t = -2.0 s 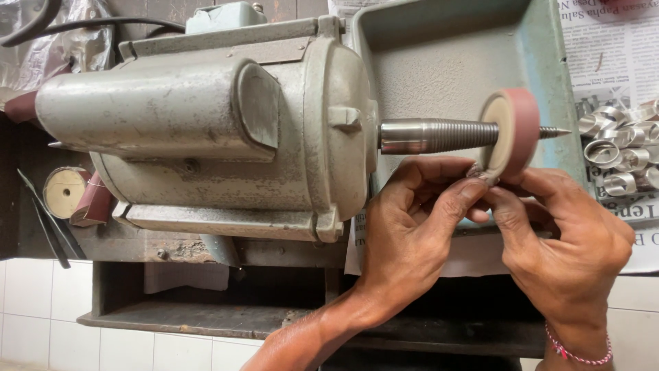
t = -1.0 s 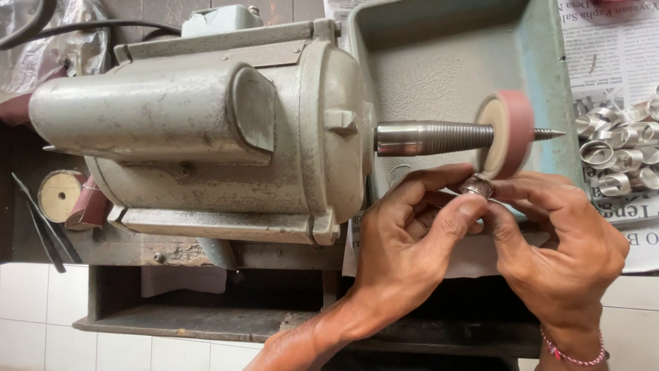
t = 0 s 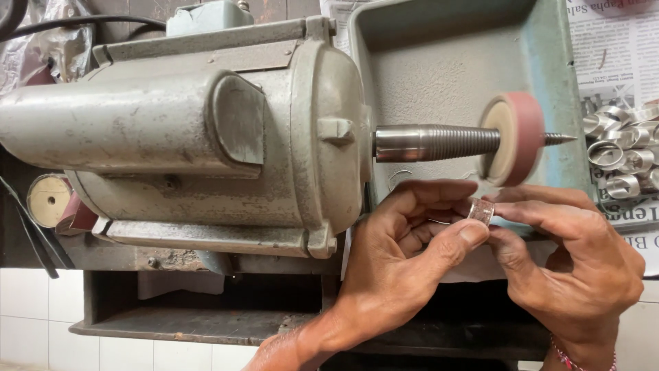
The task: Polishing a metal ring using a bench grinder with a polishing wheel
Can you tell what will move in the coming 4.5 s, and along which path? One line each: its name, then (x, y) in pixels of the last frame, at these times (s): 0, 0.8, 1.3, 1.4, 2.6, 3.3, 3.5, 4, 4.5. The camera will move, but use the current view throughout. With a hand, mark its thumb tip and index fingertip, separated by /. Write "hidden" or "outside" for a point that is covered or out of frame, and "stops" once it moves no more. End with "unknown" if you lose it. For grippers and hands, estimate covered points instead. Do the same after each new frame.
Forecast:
silver metal ring: (481, 211) (480, 204) (481, 189) (480, 188) (474, 174) (480, 183) (479, 181) (480, 185) (485, 207)
left hand: (478, 231)/(470, 191) (479, 223)/(479, 194) (476, 201)/(477, 180) (476, 202)/(475, 179) (473, 184)/(475, 162) (477, 197)/(477, 174) (477, 192)/(477, 169) (477, 195)/(478, 177) (472, 220)/(476, 192)
right hand: (495, 222)/(511, 209) (500, 210)/(518, 206) (494, 197)/(518, 191) (493, 197)/(519, 192) (497, 185)/(515, 181) (497, 192)/(520, 189) (499, 190)/(521, 189) (498, 195)/(519, 187) (494, 219)/(507, 200)

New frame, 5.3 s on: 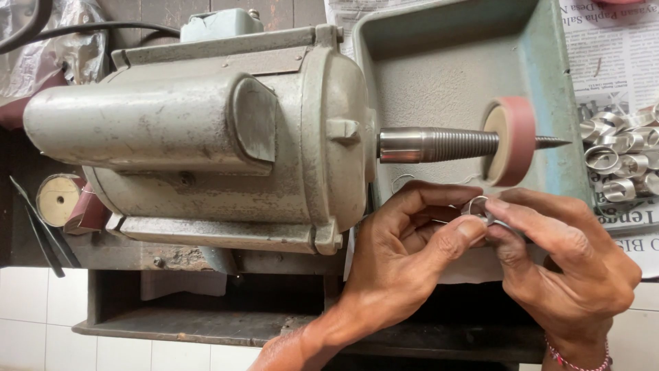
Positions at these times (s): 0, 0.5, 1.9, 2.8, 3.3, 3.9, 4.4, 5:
silver metal ring: (480, 208) (479, 208) (482, 182) (484, 189) (485, 186) stops
left hand: (477, 226)/(476, 198) (479, 225)/(478, 194) (481, 196)/(485, 178) (485, 208)/(477, 178) (486, 199)/(485, 180) (485, 198)/(492, 179) (481, 197)/(490, 180) (483, 197)/(487, 176)
right hand: (500, 222)/(502, 207) (503, 223)/(502, 207) (506, 185)/(508, 191) (509, 196)/(513, 194) (512, 189)/(510, 192) (501, 188)/(511, 183) (508, 187)/(506, 185) (501, 196)/(510, 182)

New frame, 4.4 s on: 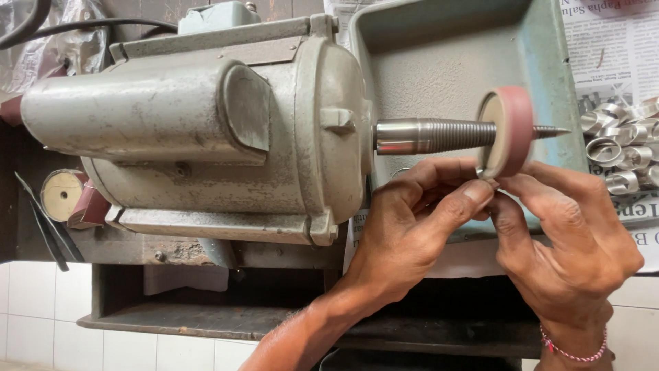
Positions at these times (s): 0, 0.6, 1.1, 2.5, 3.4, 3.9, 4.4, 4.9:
silver metal ring: (486, 178) (488, 180) (486, 177) (476, 169) (483, 180) (490, 193) (481, 196) (493, 198)
left hand: (479, 188)/(489, 172) (480, 189)/(485, 168) (475, 187)/(486, 167) (471, 182)/(483, 171) (482, 196)/(482, 169) (484, 216)/(481, 181) (488, 209)/(479, 191) (478, 205)/(488, 187)
right hand: (507, 179)/(505, 176) (500, 188)/(509, 174) (505, 177)/(506, 177) (498, 172)/(506, 171) (504, 185)/(506, 177) (506, 203)/(505, 192) (491, 198)/(495, 203) (504, 207)/(509, 183)

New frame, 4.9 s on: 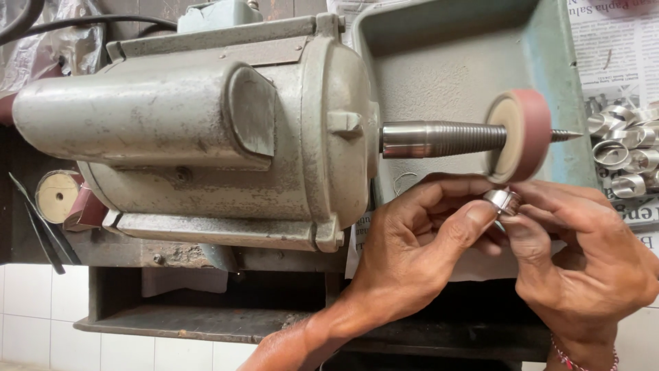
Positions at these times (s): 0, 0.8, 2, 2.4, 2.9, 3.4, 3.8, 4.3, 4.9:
silver metal ring: (501, 201) (499, 199) (498, 189) (496, 186) (495, 181) (497, 185) (501, 188) (496, 182) (491, 175)
left hand: (488, 209)/(497, 190) (508, 221)/(498, 212) (504, 210)/(494, 183) (508, 204)/(492, 179) (506, 194)/(496, 175) (506, 200)/(497, 173) (506, 202)/(493, 173) (502, 196)/(497, 175) (501, 191)/(493, 166)
right hand: (512, 210)/(517, 185) (507, 219)/(513, 188) (523, 198)/(521, 194) (520, 183)/(522, 185) (525, 180)/(523, 186) (519, 187)/(522, 183) (519, 187)/(522, 184) (524, 179)/(522, 183) (517, 186)/(518, 181)

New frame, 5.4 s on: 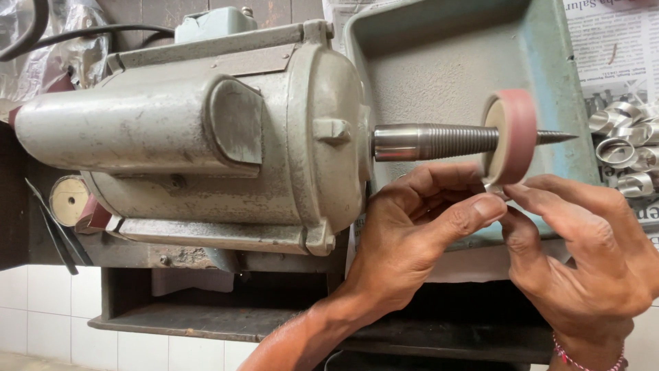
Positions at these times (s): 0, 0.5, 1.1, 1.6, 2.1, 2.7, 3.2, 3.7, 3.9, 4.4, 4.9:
silver metal ring: (495, 192) (495, 190) (493, 186) (496, 188) (489, 178) (493, 187) (487, 180) (485, 173) (496, 194) (504, 211) (491, 213)
left hand: (490, 206)/(491, 174) (491, 200)/(495, 173) (489, 194)/(498, 171) (493, 201)/(498, 179) (493, 193)/(503, 176) (491, 198)/(500, 178) (490, 192)/(501, 175) (491, 186)/(501, 169) (499, 211)/(499, 186) (504, 237)/(504, 194) (495, 228)/(490, 210)
right hand: (515, 196)/(520, 188) (514, 182)/(520, 185) (512, 182)/(519, 180) (516, 182)/(522, 181) (518, 173)/(521, 181) (518, 190)/(523, 183) (515, 173)/(522, 182) (518, 172)/(522, 177) (521, 194)/(526, 188) (525, 217)/(526, 211) (503, 223)/(498, 224)

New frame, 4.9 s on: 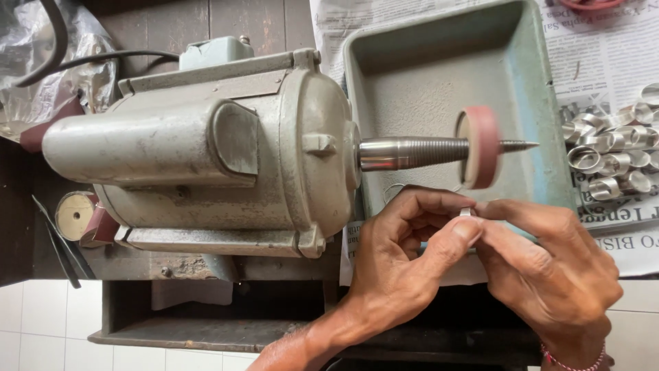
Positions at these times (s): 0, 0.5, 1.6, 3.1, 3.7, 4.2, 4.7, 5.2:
silver metal ring: (467, 213) (604, 68) hidden hidden hidden hidden hidden hidden
left hand: (471, 227)/(466, 211) (467, 260)/(464, 243) (496, 263)/(497, 251) (466, 211)/(463, 184) (467, 202)/(461, 181) (465, 193)/(459, 180) (464, 212)/(458, 186) (467, 206)/(461, 184)
right hand: (478, 223)/(474, 223) (604, 74)/(623, 68) (607, 121)/(606, 127) (483, 207)/(475, 199) (488, 198)/(473, 192) (488, 195)/(476, 193) (487, 200)/(471, 196) (490, 196)/(474, 190)

